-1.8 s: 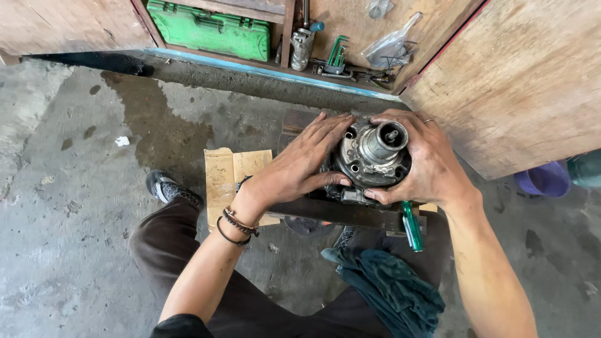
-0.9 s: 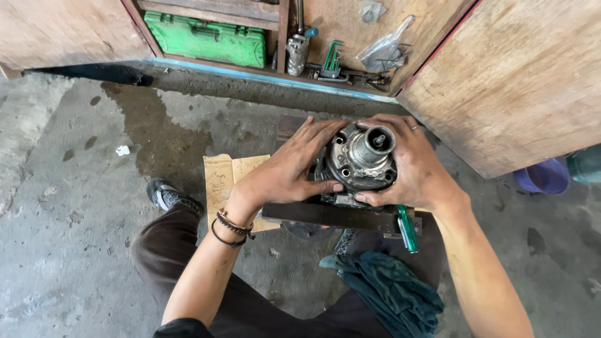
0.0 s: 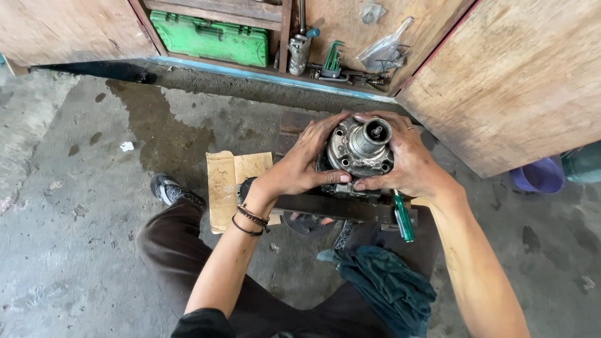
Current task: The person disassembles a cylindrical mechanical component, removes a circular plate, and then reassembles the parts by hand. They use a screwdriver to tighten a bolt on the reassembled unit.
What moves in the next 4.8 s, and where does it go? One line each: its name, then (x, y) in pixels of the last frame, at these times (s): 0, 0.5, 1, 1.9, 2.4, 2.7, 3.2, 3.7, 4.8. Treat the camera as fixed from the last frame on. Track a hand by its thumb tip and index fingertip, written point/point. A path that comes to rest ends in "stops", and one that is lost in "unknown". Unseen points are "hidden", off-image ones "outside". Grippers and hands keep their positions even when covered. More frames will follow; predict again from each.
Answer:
metal compressor end cover with tubular neck: (362, 146) (367, 136) (366, 107) (373, 86) (375, 85) (375, 85) (384, 90) (383, 92) (373, 130)
cylindrical compressor body with shaft: (347, 184) (362, 175) (365, 156) (371, 140) (372, 139) (372, 139) (379, 141) (379, 143) (372, 167)
left hand: (351, 184)/(347, 115) (360, 195)/(337, 109) (362, 163)/(345, 93) (374, 132)/(350, 80) (369, 134)/(347, 79) (373, 134)/(345, 78) (385, 138)/(352, 81) (384, 140)/(353, 82) (353, 165)/(350, 101)
right hand: (354, 191)/(357, 115) (362, 202)/(386, 113) (360, 162)/(376, 95) (379, 124)/(385, 78) (392, 123)/(383, 78) (397, 120)/(386, 78) (406, 126)/(393, 80) (406, 129)/(394, 82) (382, 170)/(388, 106)

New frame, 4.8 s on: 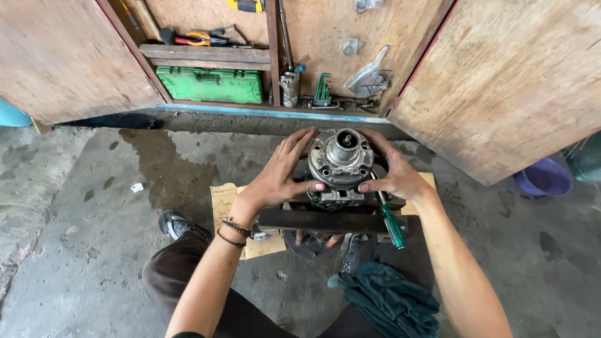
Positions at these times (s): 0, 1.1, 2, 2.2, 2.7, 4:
metal compressor end cover with tubular neck: (341, 156) (339, 159) (344, 148) (344, 137) (343, 131) (392, 161)
left hand: (325, 191)/(316, 133) (324, 197)/(322, 138) (323, 187)/(319, 135) (328, 180)/(324, 128) (323, 171)/(329, 125) (293, 187)/(292, 166)
right hand: (354, 193)/(354, 133) (352, 201)/(347, 138) (360, 188)/(362, 125) (360, 177)/(359, 113) (380, 154)/(354, 110) (408, 161)/(410, 157)

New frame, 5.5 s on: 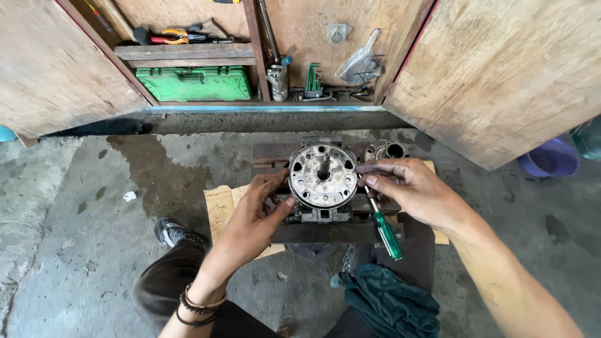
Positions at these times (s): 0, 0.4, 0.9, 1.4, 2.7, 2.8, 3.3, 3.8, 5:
round silver perforated valve plate: (323, 176) (326, 175) (327, 174) (328, 174) (330, 154) (330, 155) (290, 165) (287, 173) (284, 172)
thin slotted metal reed disc: hidden hidden hidden hidden hidden hidden (336, 178) (337, 177) (333, 151)
left hand: (295, 202)/(293, 173) (298, 203)/(291, 175) (301, 208)/(297, 177) (299, 203)/(296, 176) (293, 158)/(299, 151) (295, 156)/(303, 152) (256, 173)/(263, 165) (253, 178)/(259, 171) (249, 179)/(256, 170)
right hand: (369, 179)/(356, 171) (371, 177)/(359, 168) (376, 170)/(365, 166) (368, 167)/(364, 167) (371, 143)/(363, 131) (369, 145)/(363, 134) (365, 169)/(362, 170) (365, 170)/(365, 171) (363, 144)/(362, 137)

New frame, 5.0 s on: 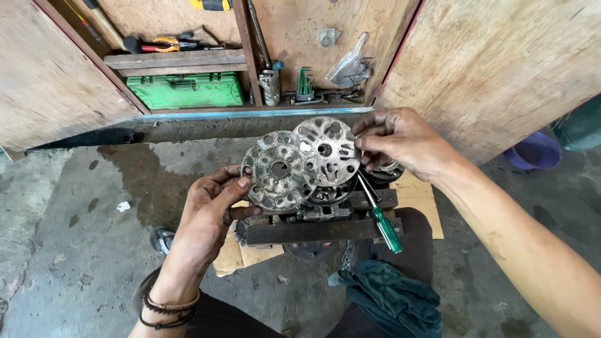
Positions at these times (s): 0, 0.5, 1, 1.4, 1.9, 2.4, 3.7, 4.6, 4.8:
round silver perforated valve plate: (279, 171) (297, 171) (299, 182) (299, 192) (299, 200) (302, 207) (256, 220) (260, 223) (259, 224)
thin slotted metal reed disc: (326, 150) (335, 149) (338, 160) hidden hidden hidden hidden hidden hidden
black perforated round gasket: (331, 192) (331, 192) (331, 192) (331, 192) (331, 192) (331, 192) (331, 192) (315, 178) (315, 178)
left hand: (245, 179)/(251, 171) (259, 178)/(266, 170) (262, 195)/(265, 178) (263, 204)/(265, 189) (265, 212)/(265, 196) (267, 224)/(250, 199) (234, 232)/(237, 228) (238, 235)/(241, 231) (237, 235)/(240, 232)
right hand: (354, 142)/(353, 136) (358, 155)/(352, 140) (350, 177)/(336, 159) (347, 182)/(333, 169) (346, 205)/(333, 176) (346, 217)/(337, 186) (365, 169)/(357, 158) (341, 189)/(347, 172) (340, 183)/(355, 175)

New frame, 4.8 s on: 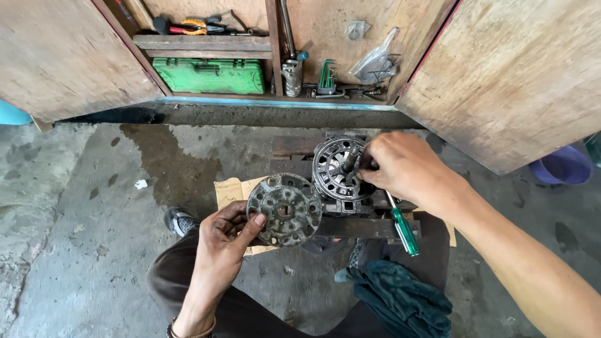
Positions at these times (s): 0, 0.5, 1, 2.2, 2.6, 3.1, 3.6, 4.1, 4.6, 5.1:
round silver perforated valve plate: (285, 210) (282, 213) (282, 213) (278, 224) (298, 257) (332, 299) (332, 296) (330, 265) (326, 253) (326, 269)
black perforated round gasket: (343, 168) (345, 168) (349, 166) (361, 163) (365, 189) (336, 265) (340, 279) (355, 238) (365, 223) (373, 249)
left hand: (263, 220)/(266, 217) (260, 222)/(264, 215) (260, 223)/(264, 216) (255, 226)/(263, 218) (277, 251)/(284, 240) (308, 304)/(307, 298) (311, 298)/(313, 290) (304, 261)/(311, 245) (300, 249)/(310, 231) (297, 260)/(308, 247)
right hand: (368, 176)/(384, 169) (367, 171)/(381, 159) (370, 170)/(380, 157) (395, 166)/(397, 161) (392, 193)/(413, 180) (366, 257)/(359, 257) (380, 271)/(364, 271) (372, 261)/(357, 241) (369, 237)/(362, 216) (380, 271)/(370, 264)

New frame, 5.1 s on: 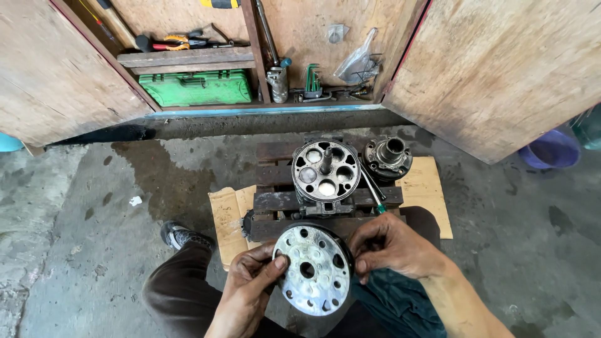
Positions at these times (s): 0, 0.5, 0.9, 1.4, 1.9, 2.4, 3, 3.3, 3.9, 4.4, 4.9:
round silver perforated valve plate: (311, 269) (304, 255) (302, 239) (284, 239) (267, 248) (266, 251) (269, 252) stops
black perforated round gasket: (346, 246) (338, 241) (336, 223) (336, 168) (327, 172) (324, 179) (323, 182) (322, 184) (323, 188) stops
left hand: (282, 263)/(292, 249) (277, 251)/(288, 234) (276, 240)/(284, 227) (256, 241)/(266, 227) (241, 251)/(247, 237) (241, 253)/(249, 236) (243, 254)/(249, 240) stops
right hand: (360, 268)/(352, 261) (371, 236)/(349, 227) (347, 234)/(340, 240) (369, 163)/(370, 172) (357, 156)/(358, 166) (359, 173)/(358, 178) (348, 185)/(355, 167) (344, 190)/(350, 168) (345, 192)/(352, 174) (348, 189)/(354, 177) (349, 188)/(353, 175)

